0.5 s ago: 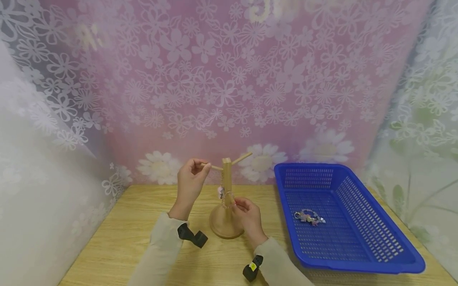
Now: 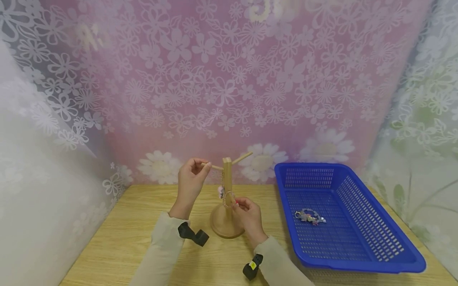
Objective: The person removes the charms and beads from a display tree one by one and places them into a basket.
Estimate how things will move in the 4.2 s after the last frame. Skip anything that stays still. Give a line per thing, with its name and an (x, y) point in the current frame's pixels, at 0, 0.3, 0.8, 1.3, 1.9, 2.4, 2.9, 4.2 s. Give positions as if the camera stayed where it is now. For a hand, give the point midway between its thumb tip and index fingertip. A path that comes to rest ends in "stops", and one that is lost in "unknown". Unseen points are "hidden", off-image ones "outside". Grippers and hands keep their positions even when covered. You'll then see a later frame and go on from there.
pink bead bracelet: (229, 200) (230, 200) (231, 200) (232, 202) (235, 202) (236, 203) (236, 203) (236, 207)

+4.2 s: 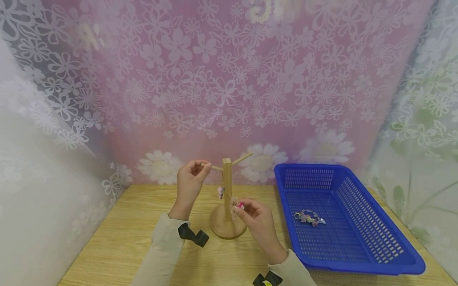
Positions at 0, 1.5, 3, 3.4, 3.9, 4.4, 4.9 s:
pink bead bracelet: (236, 207) (270, 206) (307, 188) (309, 189) (309, 192) (310, 196) (306, 200)
left hand: (216, 165) (215, 167) (220, 171) (221, 171) (216, 175) (216, 170) (220, 170)
right hand: (239, 206) (275, 202) (312, 184) (312, 185) (313, 189) (314, 193) (311, 197)

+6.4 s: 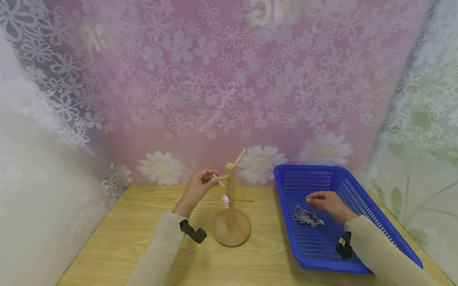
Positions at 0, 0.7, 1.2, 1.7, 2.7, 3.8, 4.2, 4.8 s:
right hand: (309, 199) (305, 192) (294, 193) (282, 192) (256, 213) (250, 213) (248, 211) (244, 208)

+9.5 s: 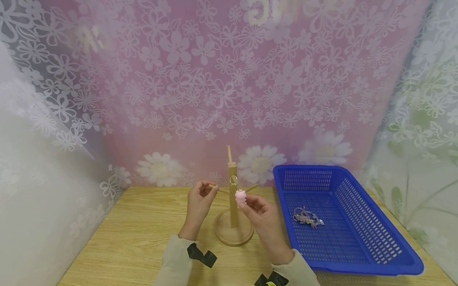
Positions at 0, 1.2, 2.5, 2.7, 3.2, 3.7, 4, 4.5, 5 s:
pink figure keychain: (240, 197) (251, 195) (261, 195) (267, 193) (277, 197) (288, 200) (299, 202) (315, 193) (324, 183)
right hand: (245, 201) (255, 199) (264, 199) (271, 198) (281, 200) (291, 204) (303, 205) (319, 196) (330, 187)

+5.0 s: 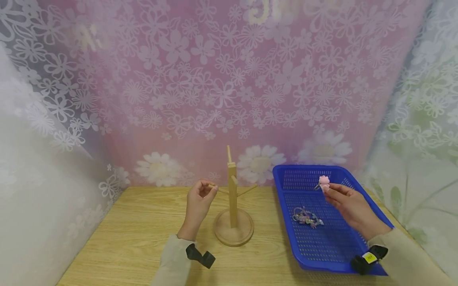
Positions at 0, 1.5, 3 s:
pink figure keychain: (324, 184) (310, 194) (298, 208)
right hand: (330, 187) (317, 193) (313, 200)

